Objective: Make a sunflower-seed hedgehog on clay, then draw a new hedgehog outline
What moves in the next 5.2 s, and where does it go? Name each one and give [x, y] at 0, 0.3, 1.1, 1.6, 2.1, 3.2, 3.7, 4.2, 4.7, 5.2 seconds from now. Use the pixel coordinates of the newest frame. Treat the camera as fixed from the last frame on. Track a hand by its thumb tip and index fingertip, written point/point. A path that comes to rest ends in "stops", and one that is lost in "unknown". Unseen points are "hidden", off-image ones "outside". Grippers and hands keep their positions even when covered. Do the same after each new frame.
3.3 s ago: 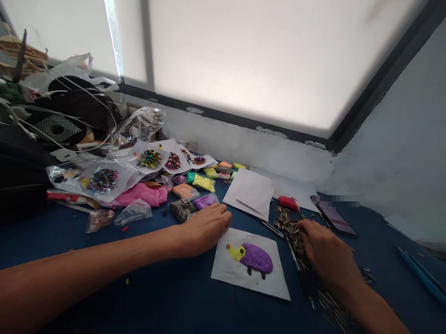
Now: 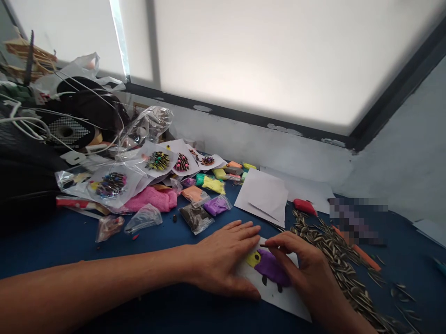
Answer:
striped sunflower seed: hidden hidden hidden hidden hidden hidden [293, 238] [288, 252] [272, 252] [263, 252]
right hand: [274, 246]/[264, 250] [275, 250]/[265, 254] [270, 249]/[259, 251] [268, 249]/[256, 251] [272, 248]/[259, 245] [313, 225]/[312, 230] [296, 238]/[293, 241] [290, 248]/[286, 254] [278, 254]/[270, 256] [273, 252]/[265, 256]

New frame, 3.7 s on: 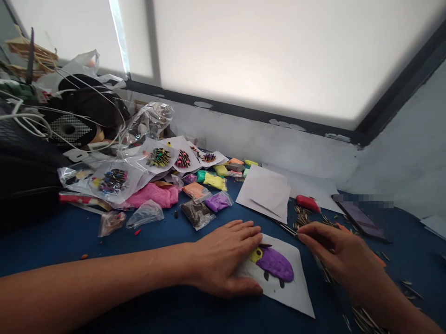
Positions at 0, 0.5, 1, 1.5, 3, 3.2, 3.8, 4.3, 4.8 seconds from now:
striped sunflower seed: [296, 234] [290, 247] [274, 247] [265, 248] stops
striped sunflower seed: hidden hidden hidden hidden hidden hidden hidden [294, 233] [268, 250]
right hand: [298, 234]/[296, 237] [293, 244]/[288, 250] [280, 249]/[272, 251] [275, 247]/[267, 252] [274, 246]/[268, 255] [290, 236]/[286, 242] [306, 228]/[302, 232] [299, 233]/[295, 233] [280, 252]/[269, 256]

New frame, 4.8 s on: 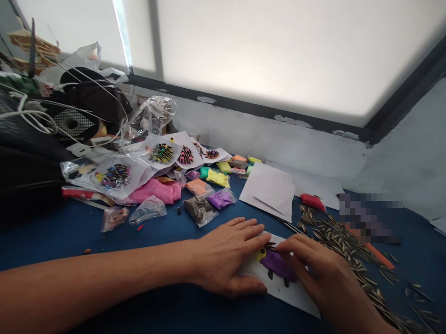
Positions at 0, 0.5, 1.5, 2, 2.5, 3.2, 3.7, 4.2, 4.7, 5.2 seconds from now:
striped sunflower seed: hidden hidden hidden hidden hidden hidden [305, 231] [284, 247] [276, 247] [276, 247]
right hand: [284, 252]/[273, 255] [282, 250]/[273, 255] [294, 241]/[285, 241] [318, 228]/[312, 231] [312, 227]/[303, 229] [311, 227]/[309, 234] [308, 234]/[302, 230] [289, 246]/[284, 249] [285, 247]/[278, 248] [284, 246]/[277, 250]

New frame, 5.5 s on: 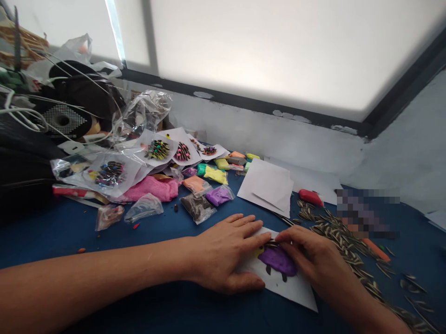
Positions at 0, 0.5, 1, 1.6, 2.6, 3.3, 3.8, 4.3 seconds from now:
striped sunflower seed: hidden hidden hidden [303, 215] [289, 246] [285, 247] [278, 245] [275, 244]
right hand: [282, 240]/[274, 248] [280, 239]/[273, 247] [313, 223]/[308, 226] [307, 219]/[304, 220] [291, 246]/[285, 251] [291, 247]/[284, 251] [287, 247]/[280, 250] [284, 245]/[276, 251]

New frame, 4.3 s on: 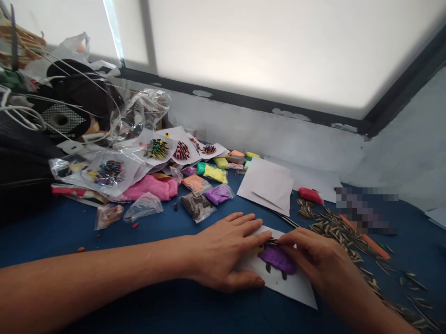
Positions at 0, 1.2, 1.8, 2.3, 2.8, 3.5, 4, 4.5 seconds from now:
white card with purple clay hedgehog: [271, 260] [276, 256] [277, 253] [277, 255] [276, 258] stops
striped sunflower seed: hidden hidden hidden [318, 226] [314, 225] [279, 241] [273, 243] [272, 245]
left hand: [264, 290]/[274, 235] [272, 286]/[274, 229] [278, 284]/[277, 228] [276, 287]/[273, 229] [272, 290]/[273, 230] [270, 287]/[273, 231] stops
right hand: [284, 243]/[276, 249] [323, 225]/[316, 227] [325, 222]/[317, 227] [323, 228]/[316, 231] [320, 229]/[306, 227] [290, 249]/[280, 249] [288, 249]/[275, 250] [284, 249]/[275, 258]

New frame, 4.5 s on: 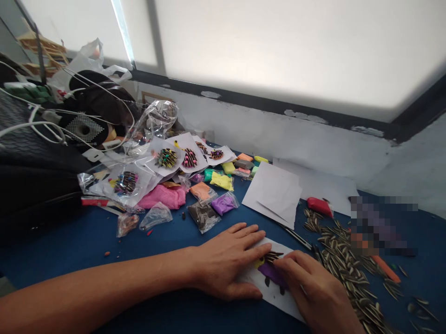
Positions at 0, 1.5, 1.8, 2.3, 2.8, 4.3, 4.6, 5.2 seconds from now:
striped sunflower seed: hidden hidden hidden hidden [321, 241] [270, 266] stops
right hand: [281, 267]/[273, 273] [311, 229]/[304, 231] [322, 233]/[322, 240] [319, 242]/[314, 242] [322, 246]/[320, 246] [278, 271]/[273, 282] [288, 268]/[283, 268] [336, 250]/[329, 242]

